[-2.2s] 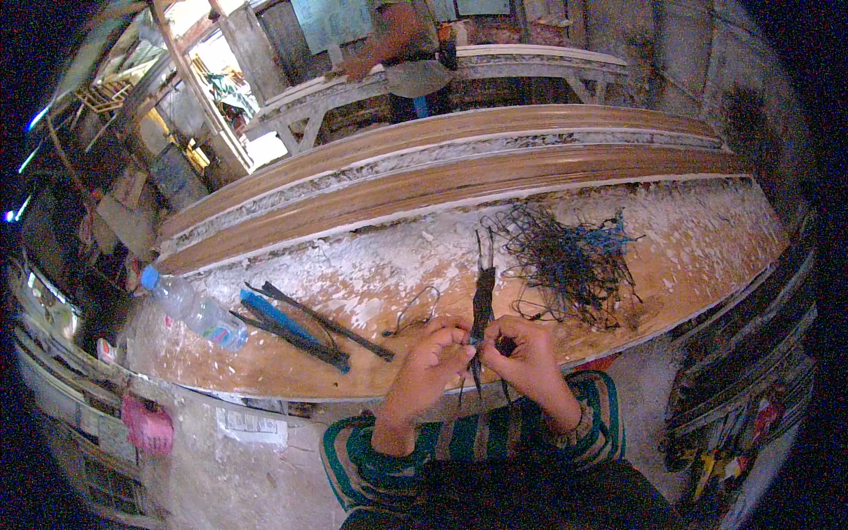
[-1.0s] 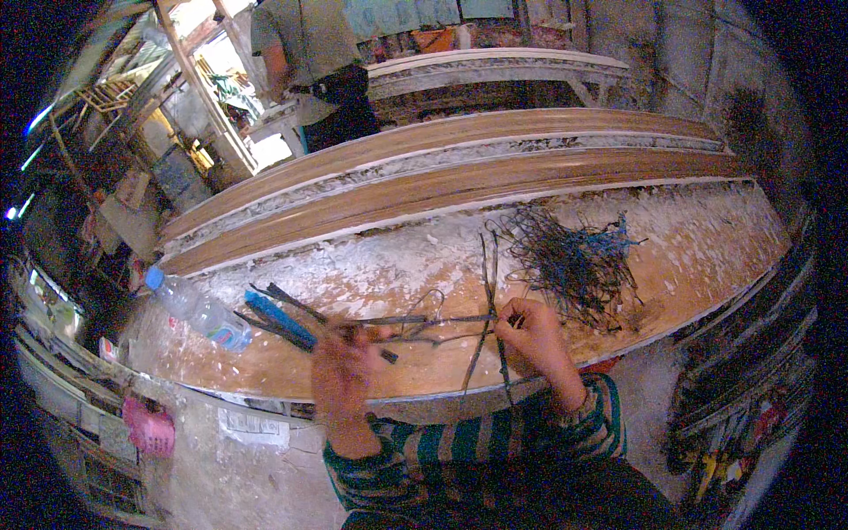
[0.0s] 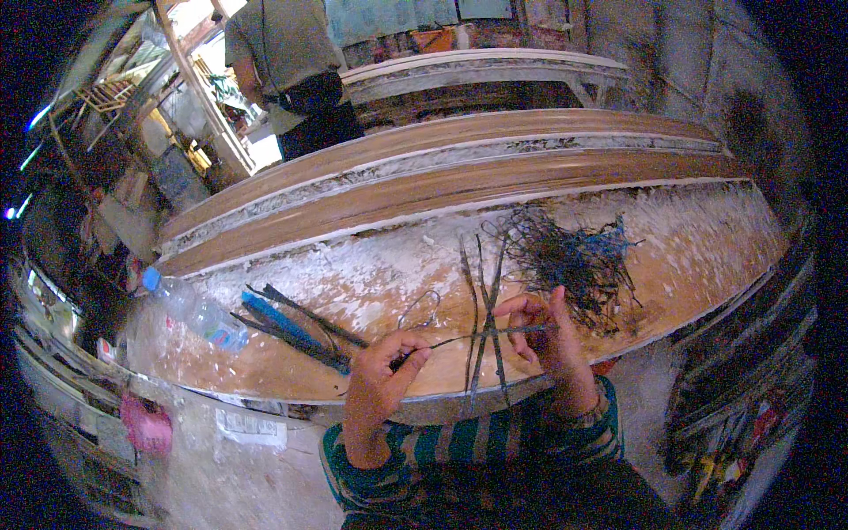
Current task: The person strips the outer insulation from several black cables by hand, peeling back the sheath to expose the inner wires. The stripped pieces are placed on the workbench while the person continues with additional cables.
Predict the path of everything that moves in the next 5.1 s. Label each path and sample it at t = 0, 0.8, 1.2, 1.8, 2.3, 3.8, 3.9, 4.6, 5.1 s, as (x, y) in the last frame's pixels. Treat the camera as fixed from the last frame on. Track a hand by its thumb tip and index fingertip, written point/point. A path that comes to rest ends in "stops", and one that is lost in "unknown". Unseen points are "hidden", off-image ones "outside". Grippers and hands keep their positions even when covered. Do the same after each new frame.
black cable strip: (457, 339) (460, 326) (455, 326) (486, 324) (460, 232) (410, 299) (410, 299) (417, 295) (422, 292)
left hand: (426, 352)/(423, 348) (395, 347)/(398, 335) (405, 343)/(408, 332) (430, 343)/(428, 332) (456, 331)/(458, 331) (450, 332)/(458, 331) stops
right hand: (561, 283)/(498, 311) (542, 307)/(542, 309) (591, 291)/(579, 291) (627, 289)/(616, 281) (494, 330)/(491, 321) (479, 351)/(468, 338) (478, 352)/(468, 339) (474, 364)/(469, 342) (474, 363)/(468, 342)

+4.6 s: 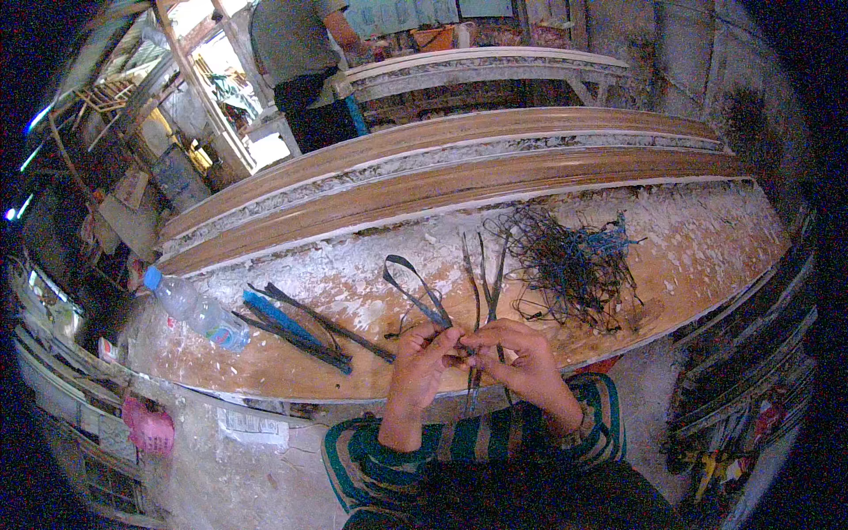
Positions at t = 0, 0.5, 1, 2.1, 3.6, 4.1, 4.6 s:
black cable strip: (419, 293) (423, 290) (428, 289) (421, 327) (476, 310) (493, 312) (489, 321)
left hand: (446, 327)/(459, 330) (449, 329)/(460, 330) (448, 329)/(458, 331) (464, 336)/(463, 332) (460, 341)/(445, 342) (464, 353)/(453, 333) (468, 350)/(462, 346)
right hand: (476, 362)/(470, 340) (475, 361)/(469, 340) (474, 363)/(465, 345) (474, 347)/(473, 338) (477, 366)/(476, 365) (482, 363)/(480, 352) (481, 350)/(486, 343)

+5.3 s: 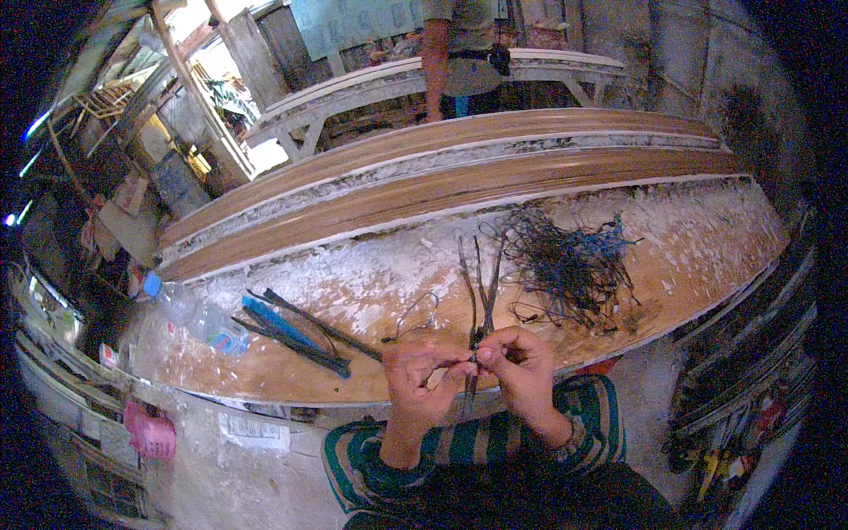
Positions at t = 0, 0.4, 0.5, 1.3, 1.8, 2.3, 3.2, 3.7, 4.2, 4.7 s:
black cable strip: (480, 344) (482, 347) (481, 347) (480, 358) (478, 361) (475, 365) (467, 364) (471, 370) (486, 350) (463, 348)
left hand: (471, 365)/(466, 357) (466, 365)/(458, 355) (468, 364)/(459, 356) (474, 355)/(452, 332) (472, 357)/(471, 347) (476, 372)/(477, 357) (459, 344)/(458, 345) (455, 350)/(457, 350) (496, 379)/(471, 323) (444, 338)/(426, 310)
right hand: (478, 352)/(483, 350) (475, 367)/(477, 354) (476, 366)/(478, 352) (479, 358)/(483, 356) (483, 364)/(486, 360) (477, 371)/(490, 360) (472, 368)/(478, 360) (472, 376)/(490, 361) (494, 344)/(495, 330) (509, 380)/(497, 369)

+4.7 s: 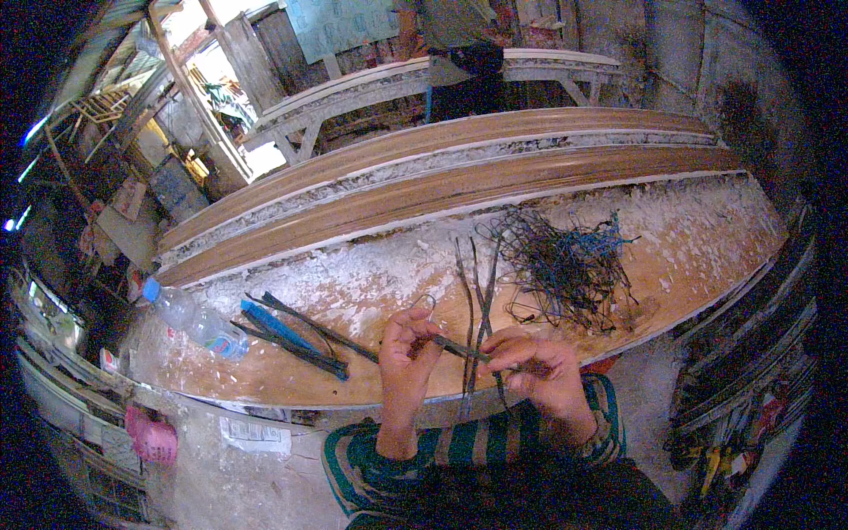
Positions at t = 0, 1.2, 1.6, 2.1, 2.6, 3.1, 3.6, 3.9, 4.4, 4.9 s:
black cable strip: (460, 350) (461, 350) (417, 373) (516, 365) (458, 356) (423, 378) (519, 361) (507, 361) (409, 380) (506, 368)
left hand: (441, 339)/(423, 312) (426, 352)/(419, 353) (395, 339)/(389, 337) (499, 407)/(496, 401) (428, 358)/(416, 358) (400, 345)/(396, 342) (503, 413)/(493, 403) (487, 391)/(469, 388) (393, 348)/(377, 345) (488, 401)/(477, 396)
right hand: (505, 381)/(493, 370) (507, 352)/(501, 339) (452, 435)/(439, 417) (520, 328)/(532, 324) (500, 363)/(499, 352) (451, 433)/(447, 420) (536, 320)/(537, 315) (531, 331)/(527, 318) (452, 447)/(439, 431) (515, 339)/(529, 336)

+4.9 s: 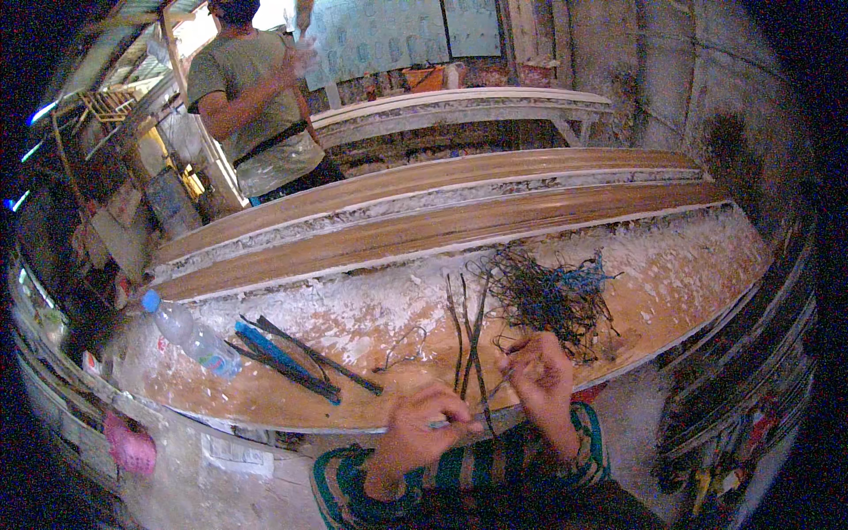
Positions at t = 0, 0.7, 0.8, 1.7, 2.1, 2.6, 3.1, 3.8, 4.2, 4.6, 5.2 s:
black cable strip: (493, 394) (426, 399) (419, 402) (515, 396) (505, 390) (412, 404) (457, 406) (513, 393) (469, 405) (403, 413) (475, 411)
left hand: (477, 424)/(466, 420) (395, 377)/(381, 379) (392, 376)/(379, 378) (511, 448)/(500, 436) (503, 427)/(480, 428) (397, 375)/(394, 372) (453, 402)/(439, 398) (511, 434)/(496, 436) (443, 415)/(428, 416) (380, 385)/(369, 384) (454, 418)/(447, 413)
right hand: (502, 368)/(515, 365) (465, 429)/(463, 418) (459, 438)/(455, 427) (517, 360)/(527, 353) (515, 360)/(514, 348) (452, 462)/(440, 445) (477, 426)/(479, 411) (515, 353)/(511, 342) (498, 381)/(499, 375) (447, 470)/(431, 456) (494, 398)/(506, 393)

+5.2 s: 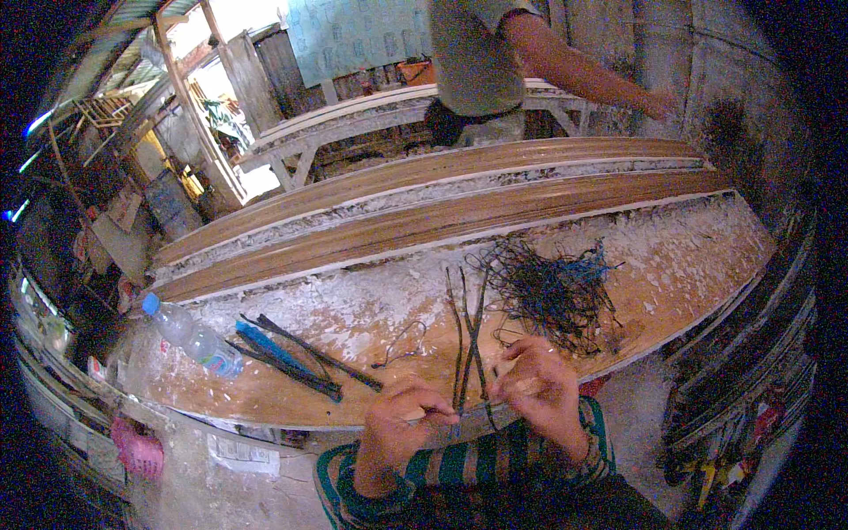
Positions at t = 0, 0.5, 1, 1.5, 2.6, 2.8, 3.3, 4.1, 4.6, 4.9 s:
black cable strip: (474, 407) (510, 391) (462, 385) (417, 385) (412, 396) (435, 384) hidden hidden hidden hidden
black cable strip: (460, 344) (460, 344) (460, 344) (460, 344) (460, 344) (460, 344) (460, 344) (465, 354) (458, 371) (447, 373)
left hand: (454, 414)/(447, 409) (522, 435)/(494, 441) (446, 402)/(424, 403) (385, 370)/(373, 368) (369, 373)/(359, 369) (392, 378)/(384, 371) (462, 376)/(452, 369) (457, 374)/(449, 371) (422, 378)/(419, 369) (379, 370)/(376, 365)
right hand: (494, 394)/(506, 388) (514, 351)/(513, 334) (491, 367)/(498, 361) (456, 411)/(460, 405) (457, 419)/(455, 417) (486, 392)/(488, 389) (561, 306)/(564, 292) (482, 377)/(476, 359) (483, 369)/(474, 342) (512, 376)/(521, 380)

